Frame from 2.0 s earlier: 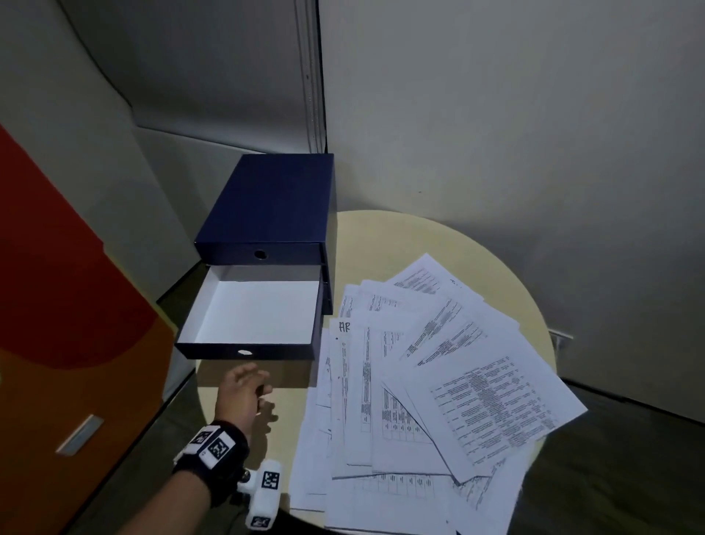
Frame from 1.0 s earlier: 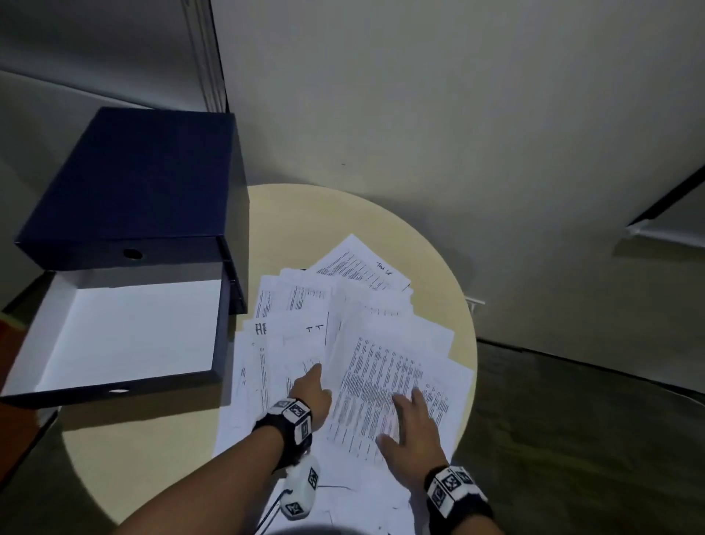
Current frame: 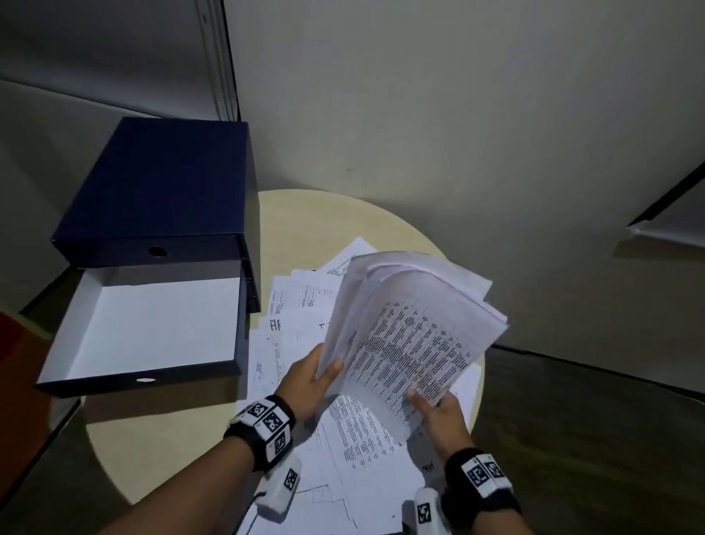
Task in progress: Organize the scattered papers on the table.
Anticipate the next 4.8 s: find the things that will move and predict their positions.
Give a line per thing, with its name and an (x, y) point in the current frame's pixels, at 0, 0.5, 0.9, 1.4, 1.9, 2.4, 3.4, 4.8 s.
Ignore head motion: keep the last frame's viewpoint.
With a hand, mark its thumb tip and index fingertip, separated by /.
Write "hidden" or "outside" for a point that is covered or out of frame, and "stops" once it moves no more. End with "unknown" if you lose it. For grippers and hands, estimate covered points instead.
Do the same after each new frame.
stack of printed white papers: (405, 344) (380, 394) (380, 396) (365, 340) (375, 392) (383, 387) (370, 387) (356, 381)
left hand: (344, 358)/(347, 346) (310, 402)/(290, 392) (293, 374)/(292, 371) (319, 290)/(296, 272) (304, 392)/(300, 381) (311, 372)/(304, 370) (328, 325)/(313, 310) (240, 268)/(242, 262)
right hand: (406, 384)/(412, 390) (422, 432)/(430, 439) (420, 433)/(445, 427) (419, 448)/(426, 453) (412, 435)/(413, 430) (427, 451)/(427, 434) (438, 407)/(412, 421) (416, 453)/(416, 442)

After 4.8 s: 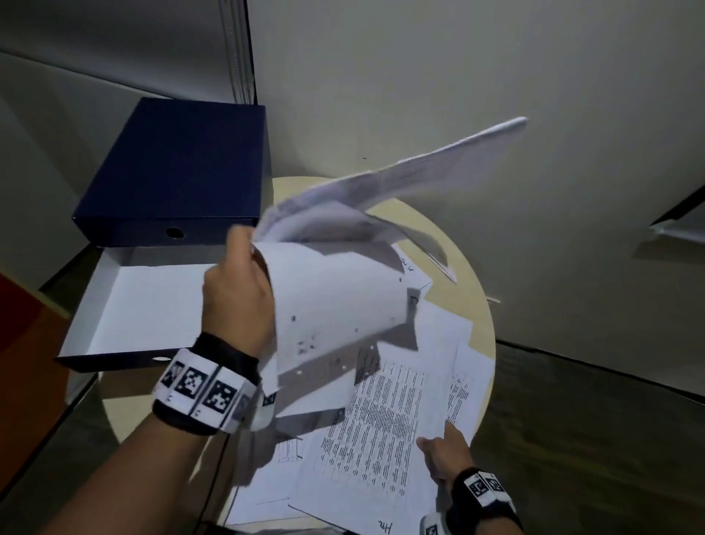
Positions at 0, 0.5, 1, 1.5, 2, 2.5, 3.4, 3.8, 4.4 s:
stack of printed white papers: (369, 370) (375, 382) (358, 406) (365, 390) (366, 400) (360, 404) (391, 328) (400, 331) (357, 375)
left hand: (259, 250)/(261, 245) (307, 367)/(309, 356) (290, 406)/(262, 359) (308, 370)/(298, 306) (307, 373)/(302, 375) (286, 387)/(286, 383) (347, 316)/(318, 304) (341, 345)/(335, 323) (310, 355)/(309, 365)
right hand: (424, 444)/(424, 433) (441, 423)/(424, 431) (421, 427)/(444, 427) (428, 444)/(428, 441) (419, 418)/(441, 421) (427, 418)/(437, 424) (438, 376)/(438, 364) (426, 382)/(432, 376) (420, 377)/(428, 364)

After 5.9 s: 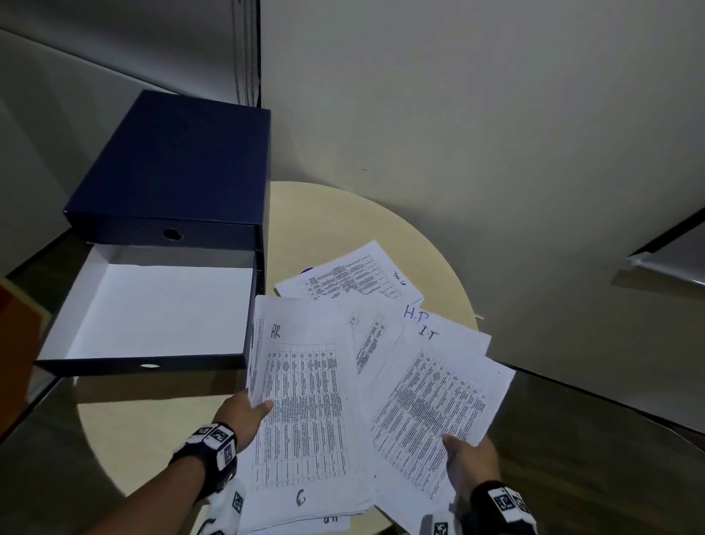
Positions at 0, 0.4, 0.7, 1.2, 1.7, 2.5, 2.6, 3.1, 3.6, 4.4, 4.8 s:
stack of printed white papers: (358, 403) (358, 394) (362, 403) (334, 411) (387, 329) (401, 373) (398, 382) (372, 407) (369, 406) (372, 415) (340, 397)
left hand: (270, 399)/(264, 396) (273, 402)/(265, 401) (280, 402)/(262, 403) (289, 409)/(280, 396) (317, 344)/(313, 350) (305, 379)/(301, 363) (280, 395)/(261, 374) (264, 393)/(267, 392) (279, 322)/(288, 311) (313, 398)/(315, 377) (297, 393)/(284, 379)
right hand: (444, 439)/(452, 430) (496, 401)/(503, 402) (414, 409)/(413, 402) (356, 427)/(370, 427) (401, 382)/(416, 398) (422, 393)/(440, 405) (426, 412)/(437, 427) (409, 437)/(415, 445) (410, 436)/(418, 443) (399, 444)/(410, 420) (373, 423)/(378, 396)

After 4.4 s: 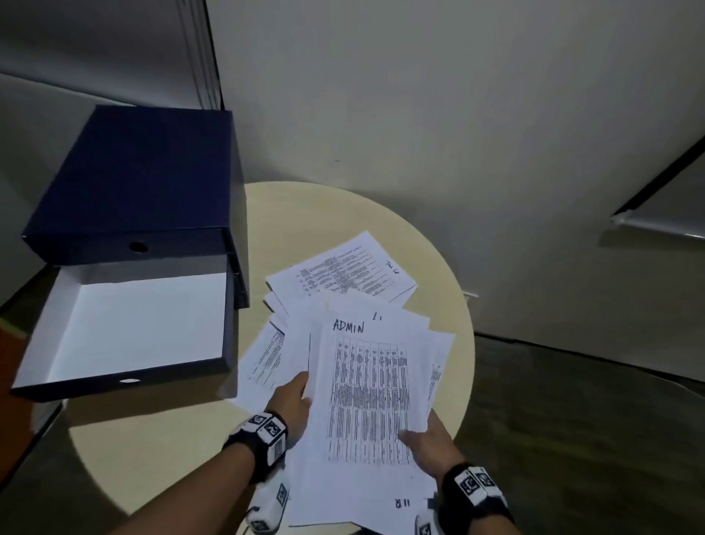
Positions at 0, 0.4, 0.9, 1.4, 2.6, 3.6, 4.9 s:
stack of printed white papers: (366, 403) (331, 389) (318, 405) (335, 388) (337, 405) (380, 425) (374, 397)
left hand: (305, 393)/(306, 373) (287, 390)/(273, 378) (256, 414)/(247, 407) (256, 414)/(245, 408) (293, 401)/(287, 383) (322, 393)/(302, 382) (317, 363)/(310, 354)
right hand: (395, 428)/(406, 404) (366, 411)/(370, 384) (382, 397)/(402, 397) (451, 382)/(451, 374) (369, 418)/(387, 392) (417, 444)/(424, 451) (407, 432)/(415, 413)

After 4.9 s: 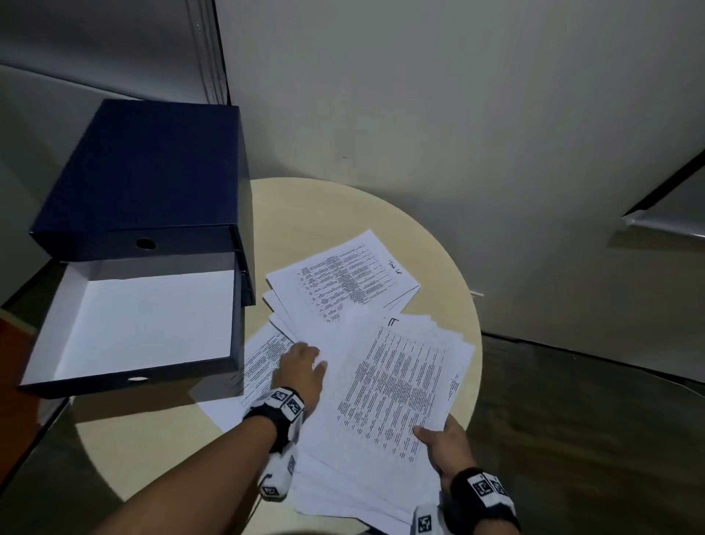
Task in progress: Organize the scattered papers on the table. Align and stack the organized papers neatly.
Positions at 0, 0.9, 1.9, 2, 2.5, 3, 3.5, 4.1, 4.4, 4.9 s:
stack of printed white papers: (380, 397) (397, 394) (384, 403) (384, 404) (383, 372) (369, 406) (387, 318) (386, 318) (377, 313) (372, 320)
left hand: (324, 362)/(317, 353) (302, 402)/(300, 386) (278, 402)/(269, 374) (277, 400)/(269, 370) (308, 284)/(307, 258) (320, 403)/(313, 375) (338, 319)/(339, 305) (313, 322)/(328, 288) (296, 313)/(313, 276) (313, 310)/(328, 287)
right hand: (413, 432)/(421, 413) (441, 435)/(455, 424) unknown

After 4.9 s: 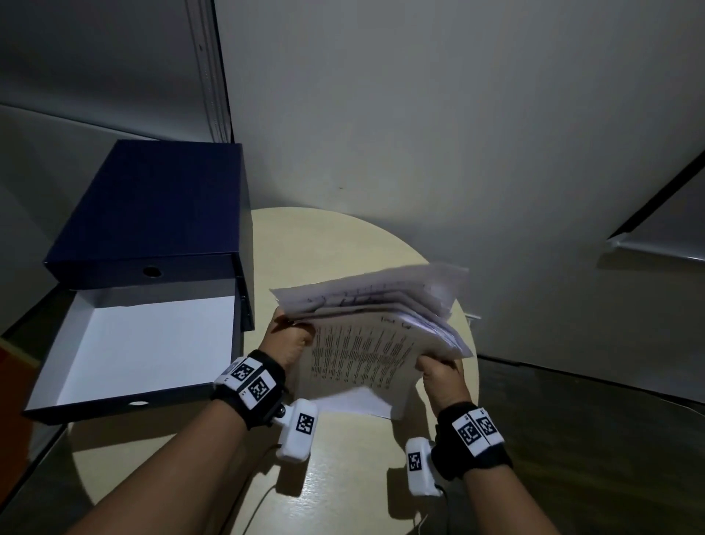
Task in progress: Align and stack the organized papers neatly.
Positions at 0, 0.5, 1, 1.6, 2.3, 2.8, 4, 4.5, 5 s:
left hand: (310, 333)/(323, 310) (316, 338)/(309, 302) (332, 321)/(326, 292) (337, 295)/(320, 279) (313, 284)/(314, 279) (325, 292)/(318, 274) (306, 265)/(324, 285) (320, 278)/(325, 283) (321, 305)/(329, 295)
right hand: (414, 362)/(413, 339) (418, 367)/(443, 331) (414, 351)/(428, 330) (417, 331)/(447, 311) (446, 309)/(440, 315) (440, 307)/(438, 304) (450, 304)/(434, 314) (420, 320)/(457, 293) (421, 337)/(424, 319)

